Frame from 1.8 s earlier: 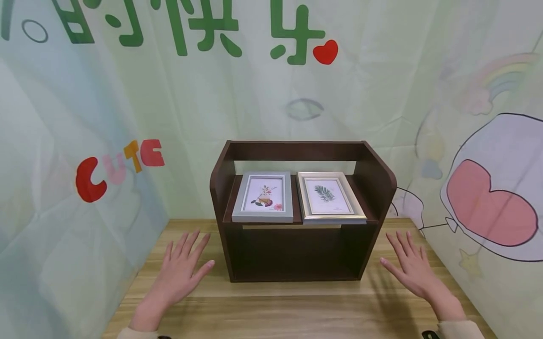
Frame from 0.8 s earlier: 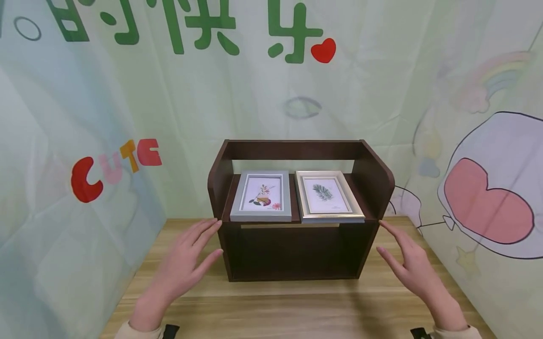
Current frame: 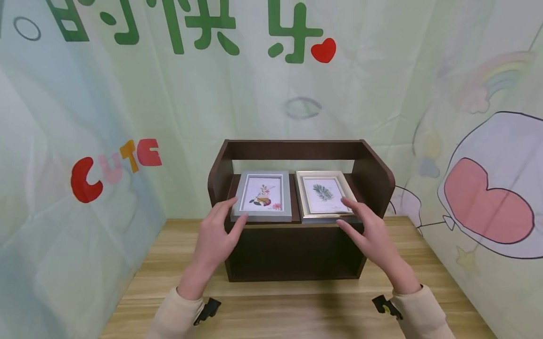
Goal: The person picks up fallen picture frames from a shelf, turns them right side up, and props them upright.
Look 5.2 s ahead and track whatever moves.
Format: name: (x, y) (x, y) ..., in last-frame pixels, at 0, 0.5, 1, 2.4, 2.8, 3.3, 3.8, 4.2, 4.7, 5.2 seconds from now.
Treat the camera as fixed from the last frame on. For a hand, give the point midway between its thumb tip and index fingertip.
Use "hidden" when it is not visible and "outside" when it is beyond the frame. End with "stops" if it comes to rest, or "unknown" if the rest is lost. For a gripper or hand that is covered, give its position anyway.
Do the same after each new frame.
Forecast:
grey picture frame with flower print: (262, 195) (262, 195) (263, 195) (264, 195) (266, 191) (265, 184) (268, 177) (268, 174) stops
left hand: (233, 207) (240, 194) (238, 186) (232, 187) (233, 186) (231, 182) (232, 177) stops
right hand: (329, 212) (305, 199) (283, 189) (277, 187) (279, 185) (282, 182) (283, 179) (285, 175) stops

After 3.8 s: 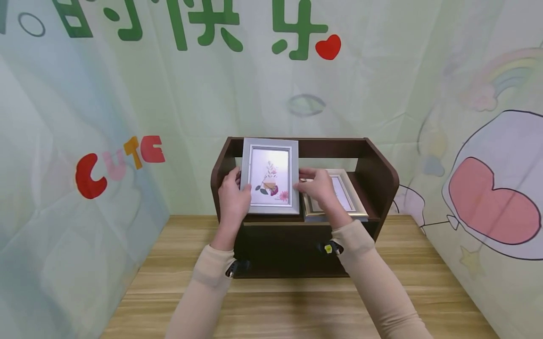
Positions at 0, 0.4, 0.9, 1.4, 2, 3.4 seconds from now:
left hand: (235, 175) (235, 172) (235, 173) (235, 174) (236, 179) (252, 190)
right hand: (286, 177) (288, 173) (287, 171) (287, 170) (286, 167) (290, 144)

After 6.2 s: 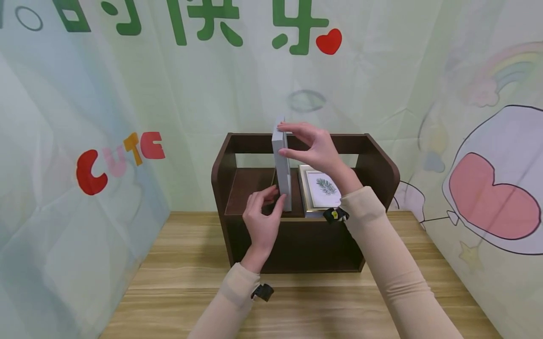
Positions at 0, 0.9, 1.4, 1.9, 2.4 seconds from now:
left hand: (271, 191) (261, 193) (252, 191) (244, 189) (238, 190)
right hand: (271, 143) (270, 143) (266, 143) (256, 144) (252, 145)

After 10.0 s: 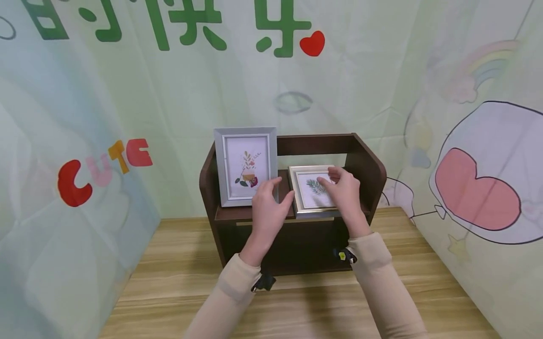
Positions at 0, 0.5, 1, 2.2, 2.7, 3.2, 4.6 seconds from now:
gold picture frame with leaf print: (321, 190) (320, 190) (320, 189) (319, 172) (318, 167) (319, 165) (322, 164)
left hand: (278, 185) (288, 196) (290, 195) (283, 186) (281, 179) (281, 176) (285, 177)
right hand: (312, 173) (329, 181) (330, 182) (335, 171) (334, 168) (334, 166) (335, 163)

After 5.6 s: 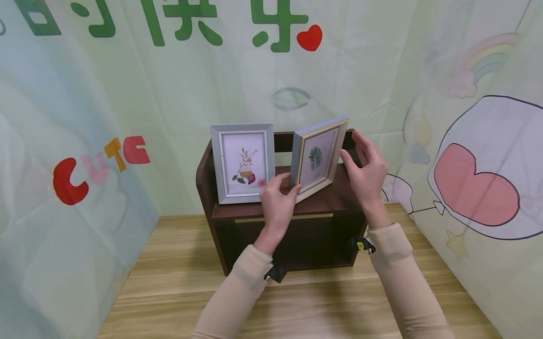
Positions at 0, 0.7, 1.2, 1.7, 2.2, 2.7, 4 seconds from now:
left hand: (288, 179) (290, 181) (291, 182) (293, 182) (300, 186) (304, 191) (305, 188)
right hand: (337, 143) (324, 134) (313, 135) (308, 138) (308, 139) (312, 138) (314, 135)

